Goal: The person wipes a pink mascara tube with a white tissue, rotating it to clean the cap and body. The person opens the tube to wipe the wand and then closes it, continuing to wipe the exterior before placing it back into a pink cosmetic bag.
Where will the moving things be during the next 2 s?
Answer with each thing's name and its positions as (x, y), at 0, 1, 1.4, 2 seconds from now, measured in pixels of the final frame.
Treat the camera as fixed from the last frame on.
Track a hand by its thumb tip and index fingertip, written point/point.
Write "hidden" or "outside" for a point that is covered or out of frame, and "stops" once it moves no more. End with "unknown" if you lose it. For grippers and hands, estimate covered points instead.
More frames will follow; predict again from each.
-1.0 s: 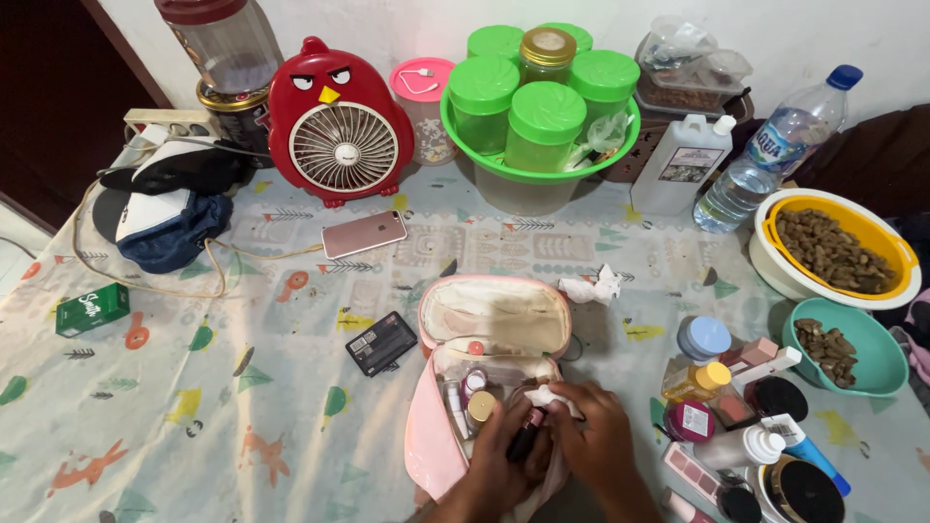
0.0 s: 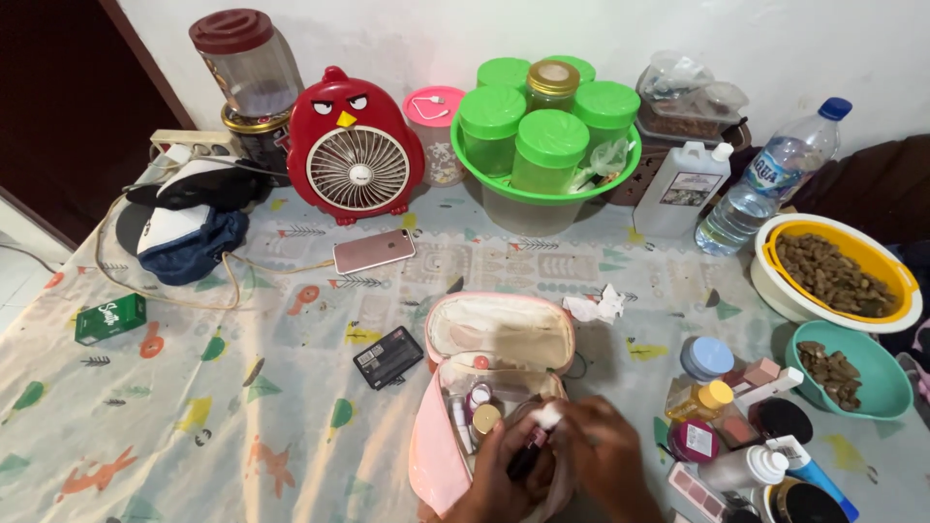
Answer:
pink and black mascara tube: (529, 452) (529, 464) (544, 433) (542, 445)
white tissue: (548, 417) (541, 426) (524, 457) (539, 435)
left hand: (501, 419)/(550, 425) (503, 423)/(556, 414) (505, 426)/(552, 412) (521, 427)/(558, 411)
right hand: (565, 432)/(557, 406) (557, 438)/(549, 416) (541, 464)/(532, 452) (552, 450)/(549, 432)

